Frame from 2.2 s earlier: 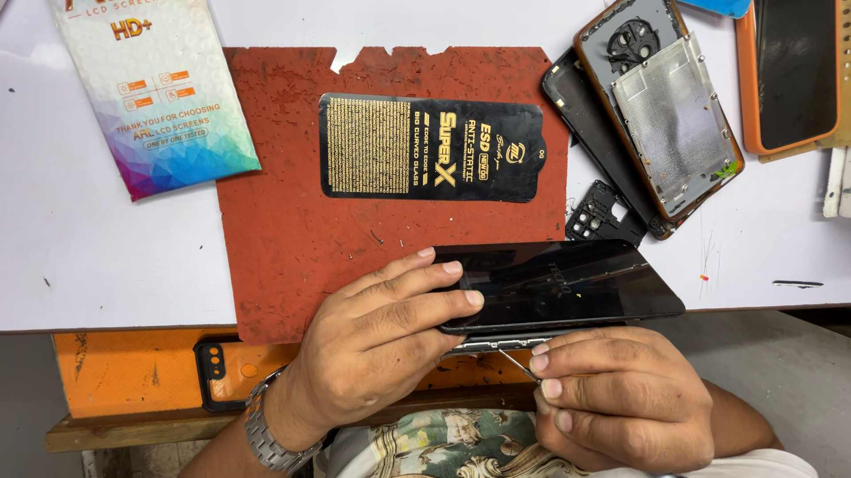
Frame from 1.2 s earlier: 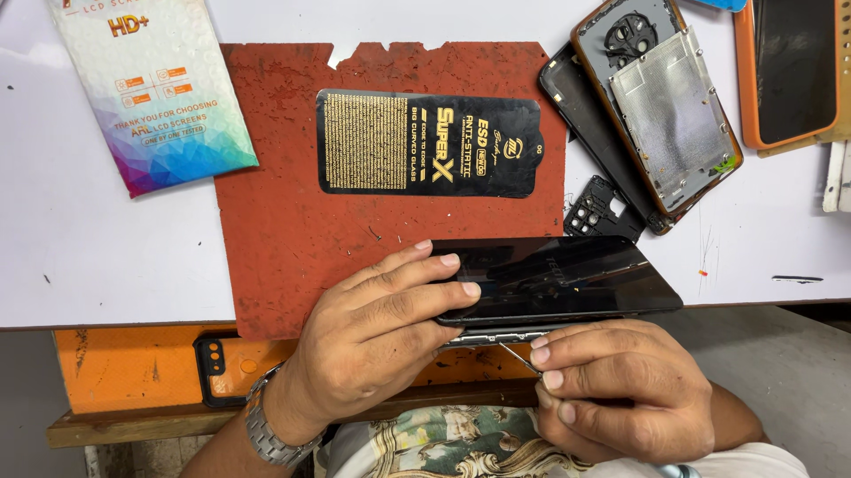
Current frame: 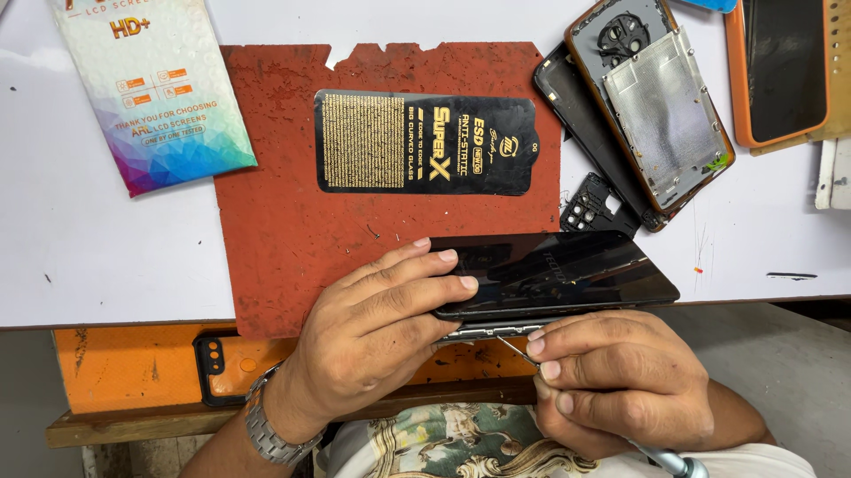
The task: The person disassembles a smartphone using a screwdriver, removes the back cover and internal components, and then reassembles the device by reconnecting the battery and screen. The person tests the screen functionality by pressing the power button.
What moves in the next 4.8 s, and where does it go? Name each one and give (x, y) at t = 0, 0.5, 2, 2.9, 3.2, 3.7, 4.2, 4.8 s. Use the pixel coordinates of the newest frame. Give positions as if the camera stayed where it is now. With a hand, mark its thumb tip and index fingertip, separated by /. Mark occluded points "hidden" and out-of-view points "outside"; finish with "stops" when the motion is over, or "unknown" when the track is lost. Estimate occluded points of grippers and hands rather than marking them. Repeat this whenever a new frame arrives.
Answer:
black smartphone with loose screen: (539, 280) (539, 279) hidden (534, 264) (529, 251) (526, 231) (525, 208) (499, 205)
silver precision screwdriver: (596, 404) (596, 403) (593, 400) (594, 384) (588, 365) (576, 337) (586, 361) (618, 243)
right hand: (522, 375)/(567, 393) (521, 371)/(565, 389) (526, 366)/(565, 386) (528, 346)/(567, 365) (529, 327)/(560, 347) (528, 306)/(556, 325) (543, 321)/(556, 333) (550, 259)/(576, 220)

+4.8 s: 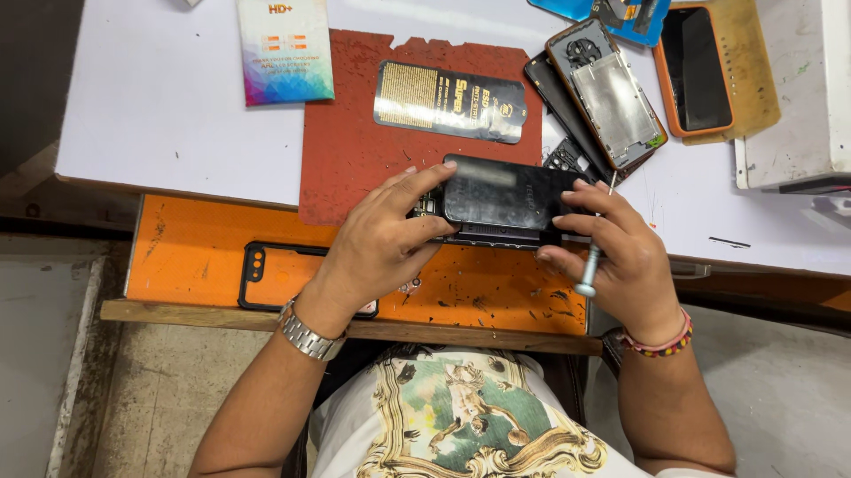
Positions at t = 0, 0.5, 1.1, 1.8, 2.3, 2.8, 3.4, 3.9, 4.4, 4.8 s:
black smartphone with loose screen: (499, 202) (502, 215) (502, 232) (495, 234) (496, 233) (496, 233) (502, 233) stops
silver precision screwdriver: (597, 239) (622, 269) (632, 276) (625, 289) (558, 369) (477, 306) hidden hidden hidden hidden
left hand: (440, 241)/(442, 234) (451, 278)/(434, 256) (462, 286)/(446, 184) (447, 286)/(440, 187) (447, 285)/(434, 185) (449, 289)/(430, 180) (454, 290)/(438, 178) (441, 278)/(442, 186) (443, 275)/(444, 186) (450, 280)/(445, 187)
right hand: (541, 256)/(562, 219) (576, 238)/(597, 226) (591, 249)/(609, 243) (588, 261)/(600, 257) (514, 357)/(518, 345) (473, 339)/(474, 309) (470, 314)/(466, 287) (466, 283)/(449, 273) (464, 283)/(449, 273) (469, 285)/(459, 273)

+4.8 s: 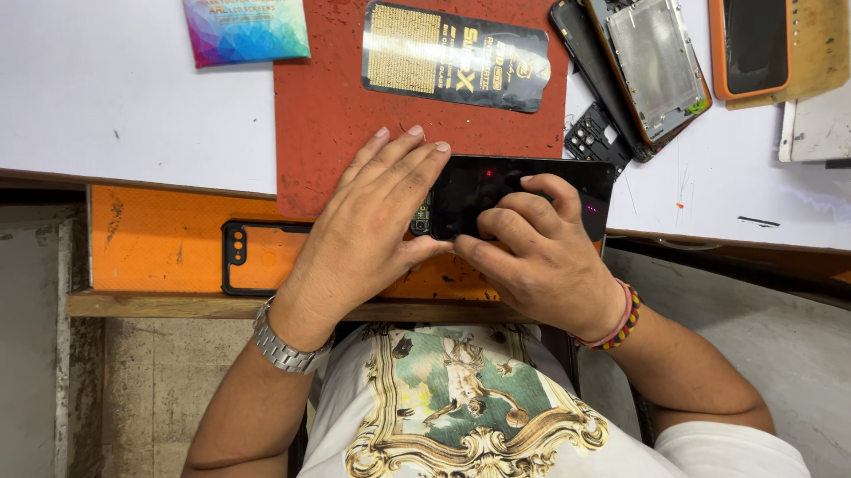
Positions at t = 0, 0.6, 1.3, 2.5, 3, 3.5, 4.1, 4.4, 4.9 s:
right hand: (470, 256)/(460, 245) (453, 322)/(448, 310) (456, 299)/(450, 288) (456, 295)/(456, 288) (447, 256)/(441, 238) (441, 247)/(444, 236) (478, 247)/(486, 240) (462, 253)/(458, 241) (441, 249)/(432, 239)

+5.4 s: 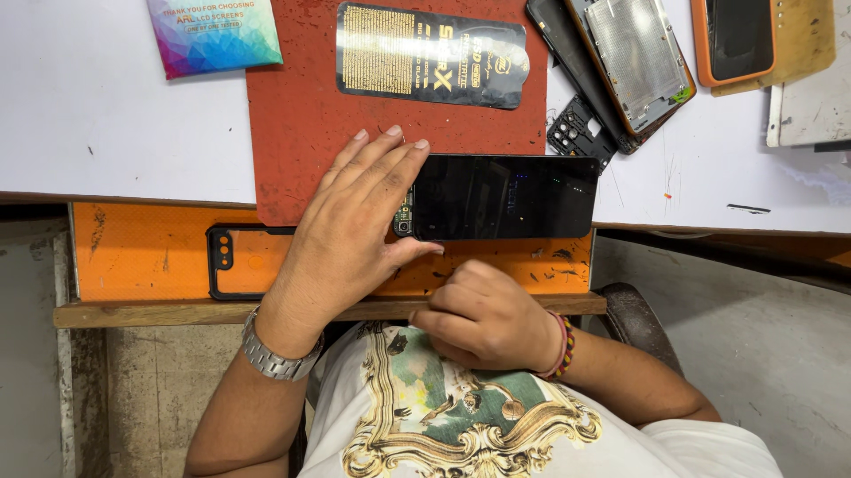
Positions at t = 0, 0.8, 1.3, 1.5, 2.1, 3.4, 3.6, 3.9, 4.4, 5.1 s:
right hand: (429, 328)/(418, 317) (428, 310)/(425, 301) (439, 261)/(440, 235) (438, 260)/(440, 234) (437, 262)/(443, 236) (439, 259)/(438, 233) (446, 260)/(457, 245) (469, 250)/(481, 246) (457, 255)/(451, 244) (462, 259)/(455, 248)

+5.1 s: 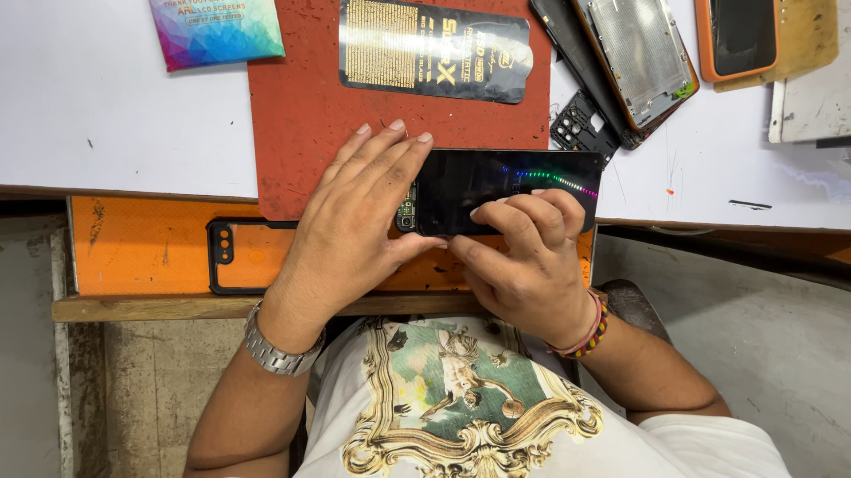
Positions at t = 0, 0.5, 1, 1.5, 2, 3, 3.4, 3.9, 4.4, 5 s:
left hand: (441, 245)/(428, 136) (439, 251)/(426, 138) (445, 252)/(428, 140) (451, 248)/(433, 138) (451, 243)/(435, 136) (445, 242)/(424, 128) (437, 242)/(430, 198) (433, 237)/(417, 232) (438, 237)/(432, 227) (437, 238)/(429, 222)
right hand: (463, 255)/(456, 245) (453, 293)/(447, 281) (455, 284)/(448, 269) (449, 272)/(447, 248) (482, 249)/(467, 222) (464, 260)/(452, 234) stops

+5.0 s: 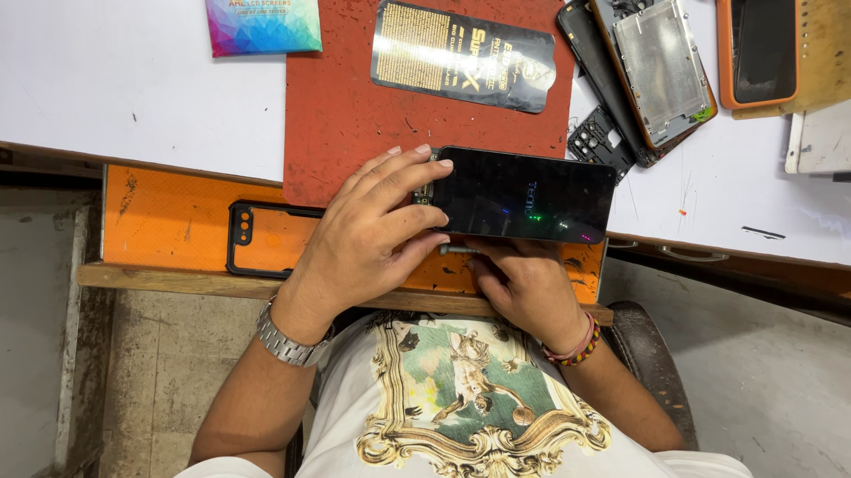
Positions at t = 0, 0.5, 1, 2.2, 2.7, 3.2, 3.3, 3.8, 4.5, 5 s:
silver precision screwdriver: (476, 250) (474, 248) (474, 250) (473, 256) (475, 259) (466, 262) (464, 260) (466, 260) (482, 261) (494, 261)
small thin gray metal tool: hidden hidden hidden hidden (74, 313) (15, 266) hidden hidden hidden hidden
left hand: (447, 243)/(441, 227) (448, 246)/(445, 210) (317, 250)/(311, 241) (247, 307)/(232, 301) (77, 303)/(43, 281) (48, 266)/(23, 252) (134, 240)/(122, 223) (455, 264)/(439, 125) (459, 255)/(455, 143) (473, 258)/(435, 176)
right hand: (477, 267)/(466, 238) (472, 266)/(463, 236) (473, 267)/(467, 242) (472, 273)/(466, 247) (476, 273)/(473, 251) (470, 275)/(468, 259) (471, 274)/(467, 257) (469, 276)/(463, 256) (492, 268)/(495, 255) (476, 293)/(481, 273)

